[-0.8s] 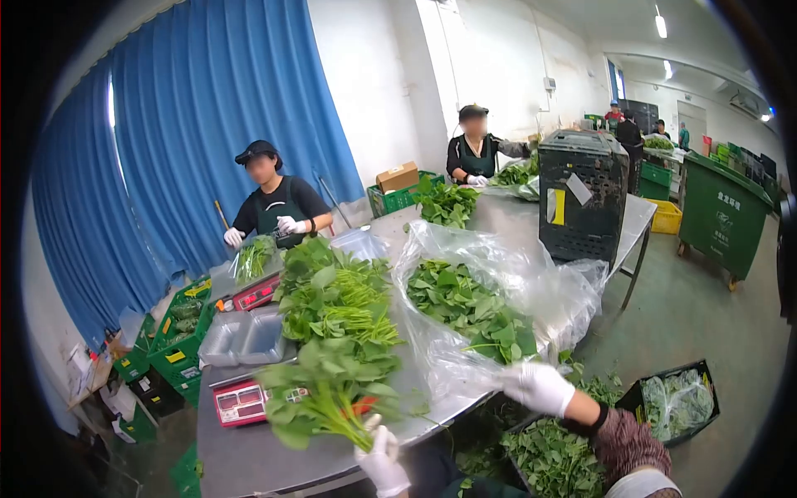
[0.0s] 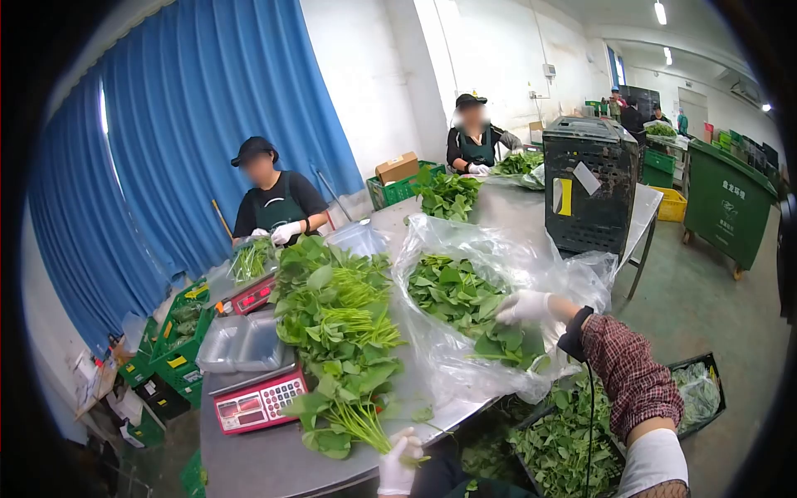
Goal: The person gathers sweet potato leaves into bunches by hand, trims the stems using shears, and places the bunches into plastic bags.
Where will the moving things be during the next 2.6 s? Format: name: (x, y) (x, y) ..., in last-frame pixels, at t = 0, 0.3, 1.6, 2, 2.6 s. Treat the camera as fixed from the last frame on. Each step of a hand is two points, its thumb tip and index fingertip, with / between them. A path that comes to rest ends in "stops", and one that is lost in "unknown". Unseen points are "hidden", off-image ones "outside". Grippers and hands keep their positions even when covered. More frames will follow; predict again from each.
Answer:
large clear plastic bag: (496, 305) (496, 290) (488, 289) stops
right hand: (498, 318)/(500, 317) (547, 223)/(551, 202) unknown

